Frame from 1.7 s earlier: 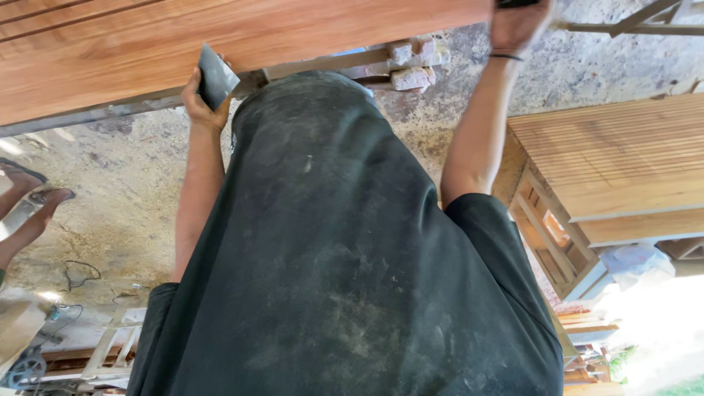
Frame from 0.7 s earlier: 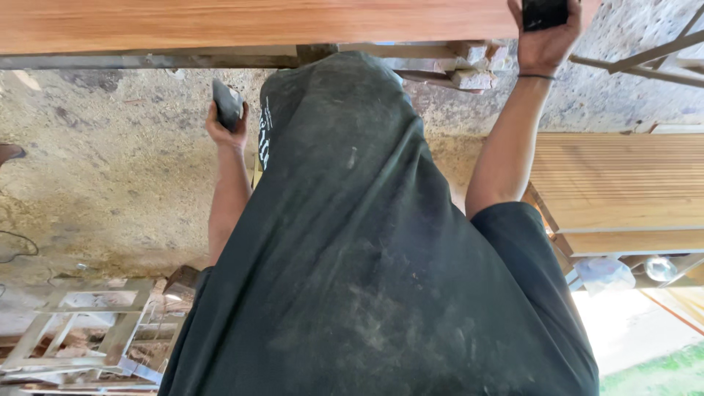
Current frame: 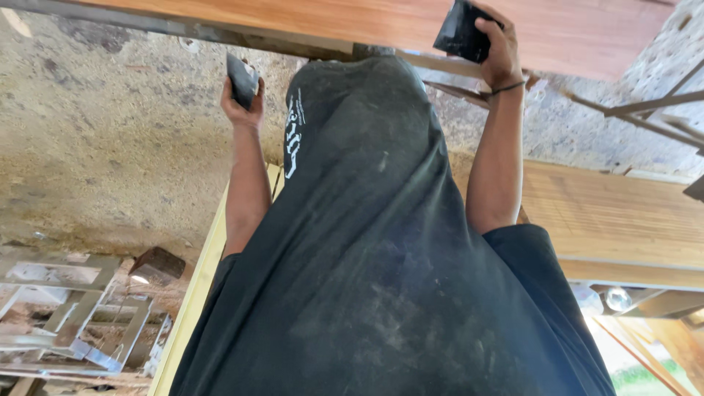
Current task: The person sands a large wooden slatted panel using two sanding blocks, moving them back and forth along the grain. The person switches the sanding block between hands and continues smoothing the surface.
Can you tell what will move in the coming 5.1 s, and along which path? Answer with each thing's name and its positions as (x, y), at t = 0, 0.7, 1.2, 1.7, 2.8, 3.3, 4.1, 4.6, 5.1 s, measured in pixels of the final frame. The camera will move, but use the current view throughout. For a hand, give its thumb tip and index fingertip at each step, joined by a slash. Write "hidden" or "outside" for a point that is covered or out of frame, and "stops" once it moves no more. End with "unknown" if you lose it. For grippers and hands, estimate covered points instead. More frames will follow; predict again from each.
wide metal scraper blade with putty: (242, 80) (307, 31) (255, 4) (318, 19) outside outside outside outside outside
small black scraper blade: (465, 31) (468, 35) (477, 40) outside outside outside outside outside outside
left hand: (220, 68)/(230, 49) (291, 0)/outside outside (328, 34)/outside outside unknown
right hand: (482, 21)/(473, 5) (486, 26)/(478, 11) (497, 33)/(488, 20) (472, 10)/outside outside outside outside outside outside

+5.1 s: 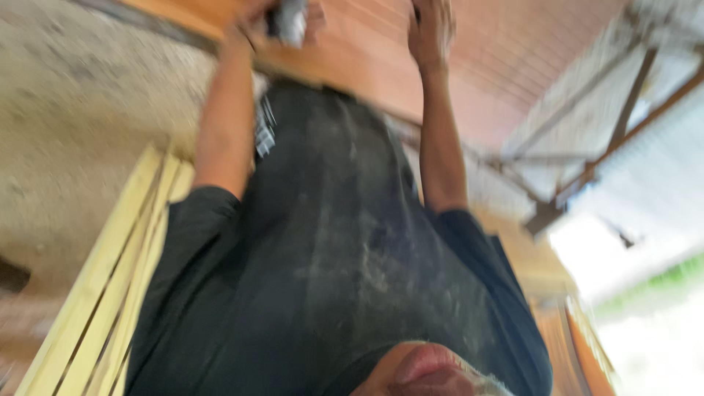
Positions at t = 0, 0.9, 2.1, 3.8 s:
wide metal scraper blade with putty: (288, 21) (287, 49) (293, 48) (286, 52)
small black scraper blade: (416, 13) (407, 34) (419, 34) (423, 36)
left hand: (281, 16)/(310, 18) (284, 18)/(312, 20) (288, 26)/(315, 29) (281, 29)/(309, 34)
right hand: (414, 15)/(415, 6) (408, 35)/(411, 24) (415, 43)/(417, 27) (424, 34)/(425, 30)

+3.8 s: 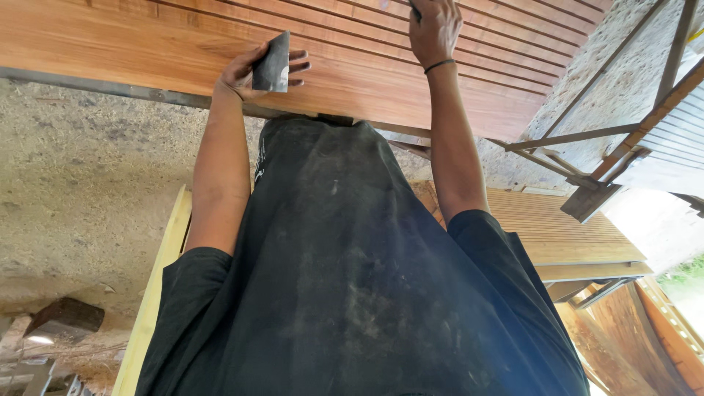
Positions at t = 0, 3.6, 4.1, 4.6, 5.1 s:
wide metal scraper blade with putty: (273, 64) (276, 79) (278, 76) (319, 67) (311, 217)
small black scraper blade: (415, 10) outside outside (378, 101) (396, 216)
left hand: (262, 43)/(292, 39) (269, 53)/(298, 51) (267, 53)/(292, 49) (283, 59)/(292, 45) (260, 212)/(287, 200)
right hand: (415, 7)/(416, 3) outside outside (388, 116)/(382, 89) (402, 226)/(376, 223)

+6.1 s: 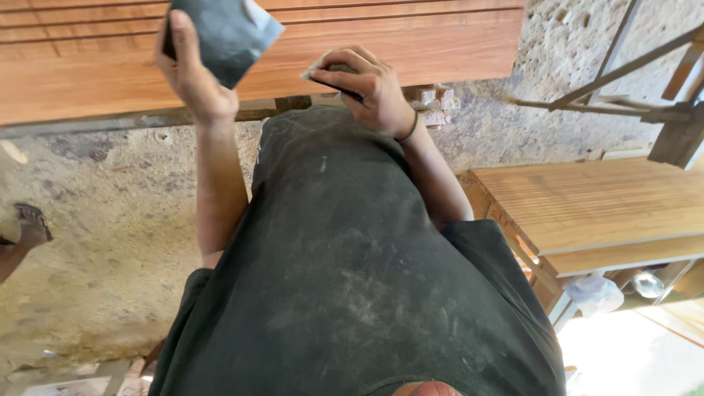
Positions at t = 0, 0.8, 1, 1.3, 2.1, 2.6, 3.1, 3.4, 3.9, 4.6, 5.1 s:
wide metal scraper blade with putty: (225, 35) (359, 23) (353, 26) (365, 17) outside outside outside outside stops
small black scraper blade: (333, 79) (449, 27) (439, 29) (431, 6) (436, 22) outside outside outside outside outside outside
left hand: (176, 24)/(181, 5) outside/(367, 6) outside/(368, 11) outside/(378, 4) outside outside outside outside outside outside outside
right hand: (340, 88)/(317, 71) (455, 23)/(448, 13) (455, 20)/(444, 15) (450, 1)/outside (453, 9)/(423, 10) outside outside outside outside outside outside

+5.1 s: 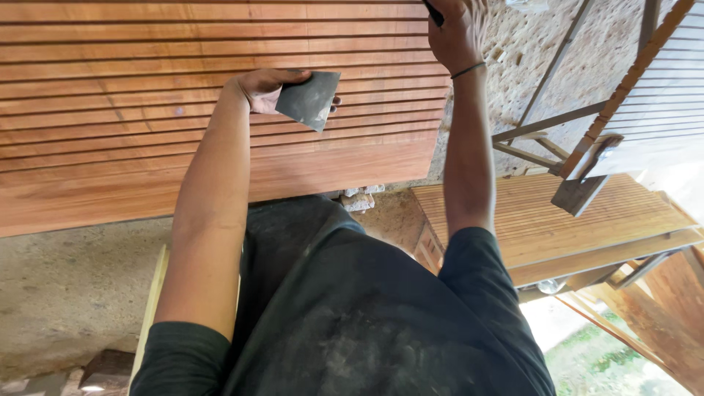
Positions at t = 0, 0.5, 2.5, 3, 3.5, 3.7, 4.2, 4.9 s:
wide metal scraper blade with putty: (309, 99) (307, 95) (307, 107) (309, 108) (299, 108) (290, 102) (271, 209) (155, 379)
small black scraper blade: (435, 11) hidden (417, 2) outside (422, 39) (412, 56) (337, 226) outside
left hand: (308, 72)/(329, 89) (305, 74)/(328, 88) (308, 75)/(329, 91) (309, 87)/(328, 99) (293, 83)/(318, 94) (280, 75)/(307, 85) (238, 207)/(261, 182) outside/(137, 359)
right hand: (434, 9)/outside (393, 0)/outside (426, 3)/outside outside (401, 0)/outside (408, 61)/(405, 35) (344, 233)/(342, 214) outside

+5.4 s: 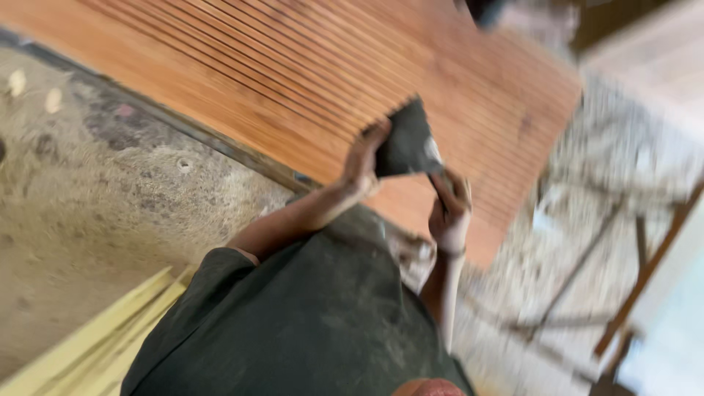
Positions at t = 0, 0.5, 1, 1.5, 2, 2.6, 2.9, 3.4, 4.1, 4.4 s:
wide metal scraper blade with putty: (405, 141) (396, 102) (432, 52) outside outside (349, 113) (378, 129) (378, 137) (379, 134) (380, 141)
small black scraper blade: (442, 189) (496, 148) (536, 125) outside outside (423, 152) (455, 170) (438, 178) (407, 163) (436, 175)
left hand: (380, 112)/(392, 107) (375, 73)/(394, 51) (425, 9)/outside outside outside (326, 94)/(351, 85) (361, 108)/(375, 101) (368, 114)/(380, 106) (360, 116)/(369, 111) (352, 127)/(358, 111)
right hand: (443, 190)/(430, 169) (484, 144)/(479, 125) (531, 110)/(535, 84) outside (703, 32)/outside (432, 155)/(430, 135) (449, 167)/(442, 150) (429, 191)/(425, 169) (406, 180)/(400, 160) (433, 188)/(437, 168)

